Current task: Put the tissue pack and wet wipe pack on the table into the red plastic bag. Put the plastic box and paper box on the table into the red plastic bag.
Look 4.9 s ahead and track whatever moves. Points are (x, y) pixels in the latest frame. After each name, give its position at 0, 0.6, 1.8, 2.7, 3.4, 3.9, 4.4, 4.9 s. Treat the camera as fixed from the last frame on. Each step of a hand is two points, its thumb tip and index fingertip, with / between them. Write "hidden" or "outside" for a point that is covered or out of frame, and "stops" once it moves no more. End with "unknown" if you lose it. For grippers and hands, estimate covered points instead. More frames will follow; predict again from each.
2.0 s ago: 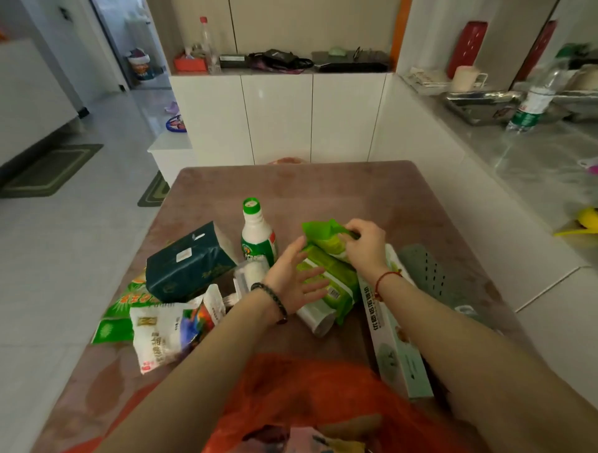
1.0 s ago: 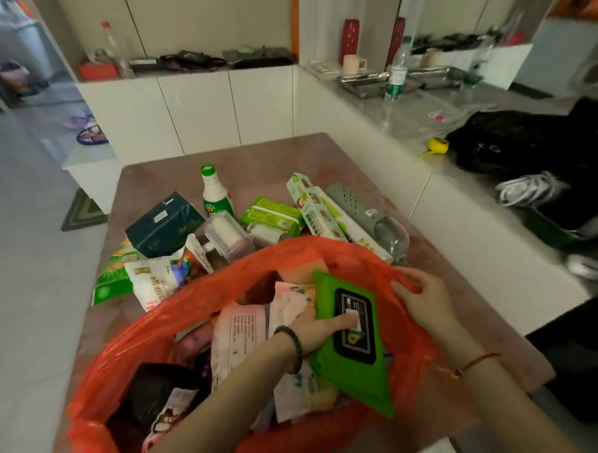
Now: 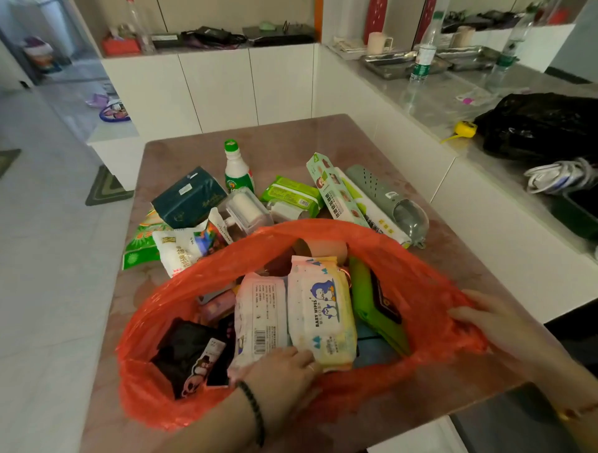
red plastic bag: (290, 327) (312, 319) (312, 319) (333, 304) (322, 306) (283, 304) stops
lime green wipes pack with white seam: (292, 195) (292, 195) (278, 161) (283, 319) (230, 318) stops
small clear cylindrical plastic box: (287, 212) (287, 212) (287, 212) (287, 212) (287, 212) (287, 212) (283, 198) (329, 187)
left hand: (322, 382)/(318, 390) (266, 192)/(275, 195) (274, 155)/(269, 163) (199, 311)/(185, 268) (169, 281)/(174, 276) (230, 182)/(230, 186) (268, 185)/(253, 194) (323, 217)/(295, 157)
right hand: (446, 313)/(433, 308) (391, 174)/(386, 165) (283, 178)/(293, 142) (258, 294)/(264, 280) (227, 294)/(245, 264) (281, 207)/(289, 177) (282, 215)/(284, 191) (314, 207)/(326, 148)

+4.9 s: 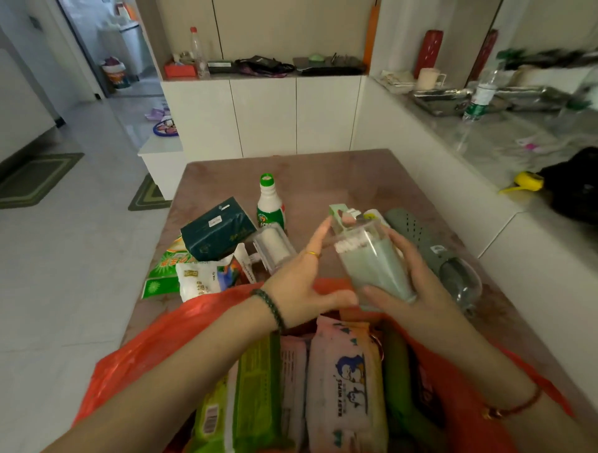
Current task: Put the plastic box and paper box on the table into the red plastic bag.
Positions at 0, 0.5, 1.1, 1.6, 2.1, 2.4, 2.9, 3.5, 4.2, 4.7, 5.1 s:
red plastic bag: (308, 383) (326, 389) (278, 348) (278, 348) (278, 348) (278, 348) (278, 348) (312, 401) (279, 393) (248, 320) (248, 320)
small clear cylindrical plastic box: (374, 264) (382, 342) (395, 343) stops
white lint roller with clear cover: (275, 248) (275, 248) (275, 248) (275, 248) (309, 212) (351, 174) (377, 348) (216, 313) (197, 323) stops
dark green tissue pack: (218, 230) (218, 230) (218, 230) (218, 230) (218, 230) (218, 230) (218, 230) (218, 230) (218, 230) (218, 230) (231, 234)
left hand: (362, 291)/(334, 214) (323, 281)/(320, 296) (261, 242)/(273, 258) (244, 228)/(246, 240) (252, 233)/(245, 228) (290, 233)/(266, 186) (221, 329)/(216, 273) (143, 299)/(137, 308) (91, 354)/(123, 349) (189, 208)/(196, 217) (207, 224)/(200, 230)
right hand: (354, 287)/(376, 217) (369, 403)/(375, 338) (325, 260)/(314, 246) (265, 253)/(295, 242) (297, 232)/(327, 214) (338, 202)/(373, 172) (416, 395)/(384, 328) (192, 316)/(232, 289) (205, 317)/(227, 317) (247, 199)/(261, 212) (247, 220)/(261, 228)

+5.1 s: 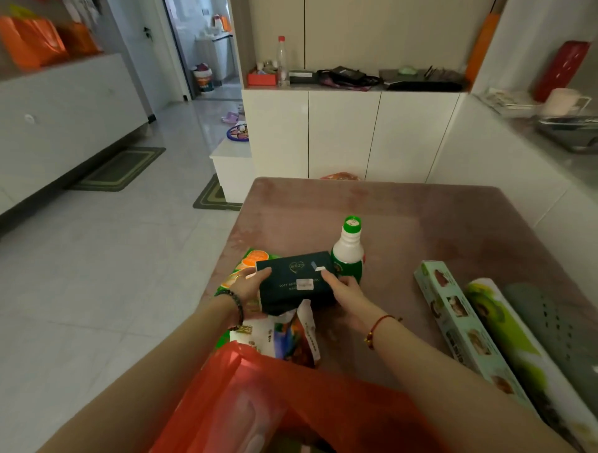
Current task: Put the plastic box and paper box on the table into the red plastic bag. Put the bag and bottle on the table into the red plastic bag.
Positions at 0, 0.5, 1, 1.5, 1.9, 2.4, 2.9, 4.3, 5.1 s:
red plastic bag: (299, 411) (299, 411) outside outside (264, 412) (264, 412) (264, 412) outside (365, 441)
dark green tissue pack: (296, 282) (380, 293) outside outside outside stops
green and orange packet: (245, 276) (245, 276) (245, 276) (245, 276) (245, 276) (251, 295) (253, 234) outside hidden
left hand: (272, 271)/(262, 272) (307, 452)/(313, 299) (366, 409)/(363, 380) outside (257, 307)/(269, 307) (224, 304)/(205, 297) (222, 280)/(220, 268) unknown
right hand: (320, 270)/(332, 277) (463, 254)/(420, 231) outside outside (420, 347)/(406, 342) (271, 269)/(286, 275) (260, 251)/(262, 249) outside (307, 306)/(325, 300)

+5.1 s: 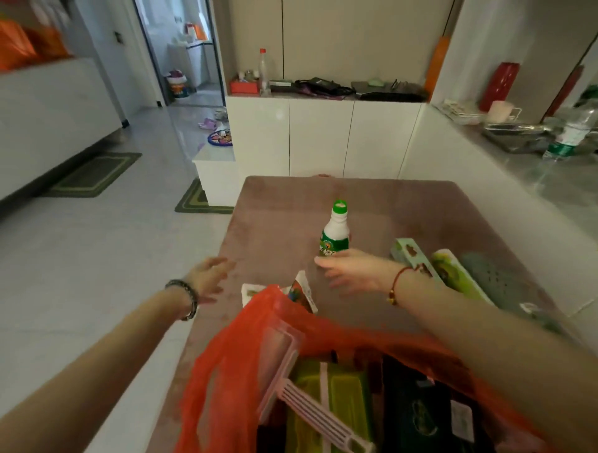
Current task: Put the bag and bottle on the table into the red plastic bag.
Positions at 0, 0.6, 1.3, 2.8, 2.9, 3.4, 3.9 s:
white printed salt bag: (283, 294) (280, 273) outside outside outside hidden hidden
white bottle with green cap: (335, 230) (335, 230) (335, 230) (335, 230) (335, 230) (335, 236) (370, 238)
left hand: (237, 263)/(232, 262) (265, 272)/(268, 273) outside (445, 268)/(448, 257) (395, 231)/(391, 222) (330, 213)/(320, 211) (373, 251)/(353, 205)
right hand: (312, 262)/(323, 263) (288, 260)/(299, 263) (564, 414)/(549, 375) outside (519, 260)/(504, 252) (335, 223)/(328, 198) (372, 204)/(379, 200)

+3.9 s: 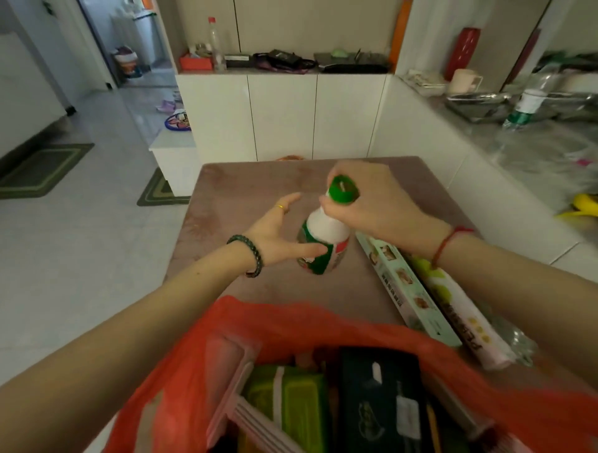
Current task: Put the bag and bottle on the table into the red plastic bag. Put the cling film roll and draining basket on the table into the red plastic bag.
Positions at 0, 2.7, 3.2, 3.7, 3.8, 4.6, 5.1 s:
red plastic bag: (336, 388) (305, 307) (283, 295) (260, 308) (265, 303) (289, 309) (297, 308)
white bottle with green cap: (327, 229) (271, 243) stops
long pale green paper box: (406, 290) (406, 290) (406, 290) (414, 290) (413, 281) (220, 108) (305, 294)
right hand: (318, 195)/(327, 189) (490, 153)/(457, 159) (408, 205)/(410, 213) (411, 324)/(423, 285) (413, 310)/(428, 281) (264, 241)/(266, 189) (351, 307)/(322, 276)

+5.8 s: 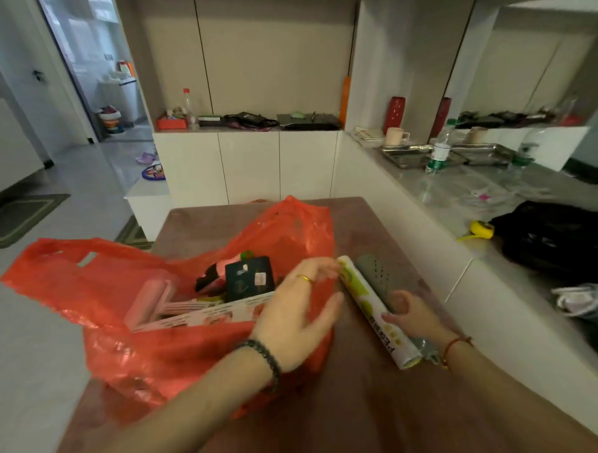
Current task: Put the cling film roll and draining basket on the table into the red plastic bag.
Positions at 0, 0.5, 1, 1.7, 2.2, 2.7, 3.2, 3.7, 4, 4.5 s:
red plastic bag: (206, 327) (206, 327) (206, 327) (206, 327) (206, 327) (206, 327) (226, 341) (226, 325) (224, 325) (211, 326)
white and green cling film roll: (377, 311) (374, 305) (371, 337) (342, 231) (100, 254) (210, 289) (209, 305) stops
gray-green perforated draining basket: (392, 294) (392, 294) (414, 300) (408, 182) (179, 116) (199, 227) (206, 250) (183, 272) stops
left hand: (346, 295)/(352, 273) (387, 340)/(371, 332) (391, 347)/(367, 334) (351, 271)/(349, 250) (145, 281)/(151, 233) (201, 299)/(225, 265) (109, 282)/(116, 267) (102, 199)/(96, 205) (78, 193)/(81, 205) (103, 176)/(110, 180)
right hand: (381, 316)/(388, 297) (376, 356)/(394, 321) (411, 323)/(424, 303) (410, 232)/(431, 198) (221, 196)/(247, 159) (261, 268)/(266, 215) (277, 280)/(269, 227) (232, 277)/(222, 246) (324, 250)/(348, 216) (301, 153)/(294, 155)

